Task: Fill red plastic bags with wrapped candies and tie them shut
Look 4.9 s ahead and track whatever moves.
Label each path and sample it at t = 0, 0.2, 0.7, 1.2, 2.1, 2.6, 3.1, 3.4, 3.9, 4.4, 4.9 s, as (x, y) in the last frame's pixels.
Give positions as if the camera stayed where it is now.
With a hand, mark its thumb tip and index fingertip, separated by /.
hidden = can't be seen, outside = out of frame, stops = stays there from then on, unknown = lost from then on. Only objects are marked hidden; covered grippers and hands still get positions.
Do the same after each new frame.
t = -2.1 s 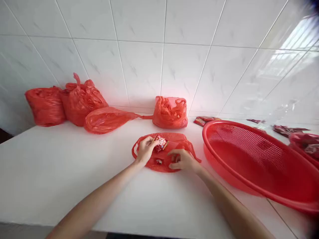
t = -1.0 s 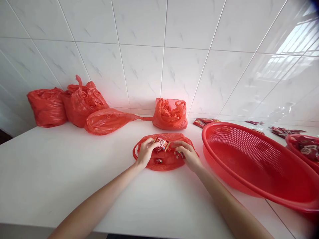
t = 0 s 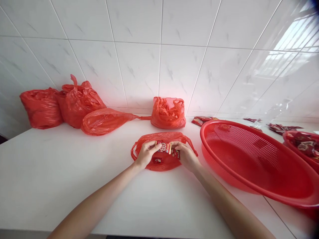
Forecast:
red candy packet with gold ends: (165, 147) (163, 148) (161, 164) (160, 163) (159, 163) (158, 162) (155, 159) (156, 152) (165, 149) (167, 146) (168, 145)
small red wrapped candy: (176, 154) (174, 149) (169, 148) (170, 149) (168, 149) (168, 150) (169, 147) (162, 144) hidden hidden hidden
left hand: (162, 144)/(158, 151) (160, 144)/(155, 151) (169, 153)/(168, 153) (168, 151)/(166, 155) (167, 151)/(170, 150) (169, 151)/(171, 151) (162, 144)/(163, 151) (154, 145)/(157, 142) (164, 147)/(162, 142) (166, 150)/(162, 140) (167, 152)/(166, 145)
right hand: (175, 149)/(171, 147) (175, 152)/(173, 144) (170, 151)/(173, 146) (174, 146)/(174, 146) (172, 147)/(171, 147) (170, 148)/(170, 149) (173, 145)/(172, 147) (169, 149)/(166, 145) (171, 147)/(171, 150) stops

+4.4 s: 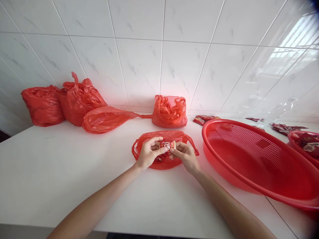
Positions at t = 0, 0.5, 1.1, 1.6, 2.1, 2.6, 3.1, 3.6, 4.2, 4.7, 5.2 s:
left hand: (167, 149)/(163, 139) (169, 151)/(167, 143) (168, 152)/(167, 143) (168, 148)/(165, 153) (168, 148)/(161, 156) (167, 149)/(164, 156) (168, 150)/(167, 152) stops
right hand: (171, 150)/(171, 149) (172, 148)/(172, 148) (172, 149)/(172, 149) (173, 148)/(172, 148) (173, 147)/(172, 151) (173, 147)/(172, 151) (172, 149)/(172, 152) (169, 152)/(171, 155) (167, 153)/(170, 156) (168, 155)/(170, 157) (170, 151)/(171, 153)

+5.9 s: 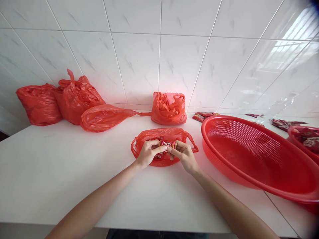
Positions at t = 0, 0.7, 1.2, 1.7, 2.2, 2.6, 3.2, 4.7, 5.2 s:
left hand: (167, 147)/(168, 149) (162, 139)/(163, 145) (162, 140)/(163, 146) (166, 145)/(167, 142) (165, 144)/(167, 142) (165, 145)/(166, 142) (165, 144)/(167, 142) (166, 144)/(166, 147) (157, 142)/(158, 136)
right hand: (168, 149)/(172, 153) (171, 145)/(170, 151) (173, 145)/(170, 148) (175, 141)/(172, 146) (175, 142)/(172, 145) (170, 147)/(170, 151) (173, 144)/(174, 151) (169, 148)/(172, 156) (169, 148)/(170, 140)

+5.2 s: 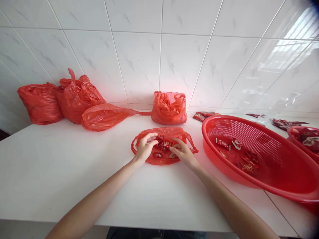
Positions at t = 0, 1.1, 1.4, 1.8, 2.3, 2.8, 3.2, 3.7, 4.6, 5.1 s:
small red wrapped candy: (158, 155) hidden hidden hidden hidden (168, 143) (169, 144) (169, 145) stops
left hand: (157, 141)/(158, 135) (152, 144)/(156, 138) (154, 146)/(158, 139) (151, 142)/(155, 133) (151, 139)/(153, 135) (166, 147)/(169, 140) (167, 147)/(167, 140) (170, 147)/(170, 145) stops
right hand: (170, 147)/(170, 139) (173, 153)/(171, 151) (173, 153)/(169, 150) (173, 153)/(170, 147) (173, 153)/(171, 150) (170, 147)/(168, 143) (171, 147)/(172, 147) stops

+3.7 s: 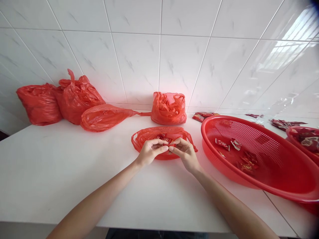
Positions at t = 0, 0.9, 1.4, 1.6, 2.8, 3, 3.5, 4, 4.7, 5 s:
red plastic bag: (163, 143) (163, 143) (163, 143) (163, 143) (163, 143) (163, 143) (163, 143) (162, 144) (158, 132) (154, 137)
small red wrapped candy: (168, 146) (169, 147) (169, 147) (169, 146) (169, 142) (169, 143) (162, 145) (162, 145) hidden hidden
left hand: (169, 148)/(169, 145) (169, 147)/(170, 146) (168, 146)/(168, 145) (168, 145)/(168, 145) (167, 144)/(169, 142) (167, 145)/(169, 141) (154, 136)/(154, 133) (142, 141)/(144, 137) (128, 103)/(131, 99) (144, 77)/(144, 73)
right hand: (170, 148)/(173, 148) (171, 146)/(171, 148) (172, 145)/(172, 147) (172, 145)/(172, 147) (174, 142)/(175, 143) (174, 143)/(174, 144) (173, 142)/(172, 136) (181, 144)/(176, 140) (190, 122)/(188, 118) (201, 92)/(199, 91)

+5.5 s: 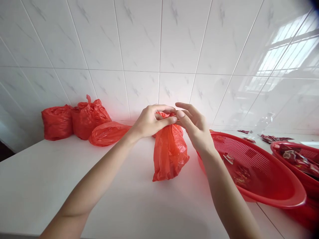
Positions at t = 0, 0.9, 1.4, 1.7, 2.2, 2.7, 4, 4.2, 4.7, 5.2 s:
red plastic bag: (168, 151) (156, 151) (154, 156) (156, 149) (162, 150) (166, 158) (167, 159) (168, 157) (166, 154) (160, 152)
left hand: (179, 119)/(179, 113) (161, 110)/(159, 111) (167, 123)/(168, 116) (163, 113)/(166, 115) (163, 119)/(168, 109) (173, 120)/(174, 115) (169, 138)/(171, 132) (167, 134)/(171, 128) (156, 128)/(154, 126) (149, 128)/(146, 128)
right hand: (178, 111)/(174, 104) (173, 126)/(175, 126) (170, 122)/(171, 126) (173, 121)/(171, 118) (176, 120)/(174, 124) (165, 128)/(174, 137) (167, 129)/(166, 131) (169, 129)/(168, 132) (176, 142)/(173, 144) (179, 147)/(176, 149)

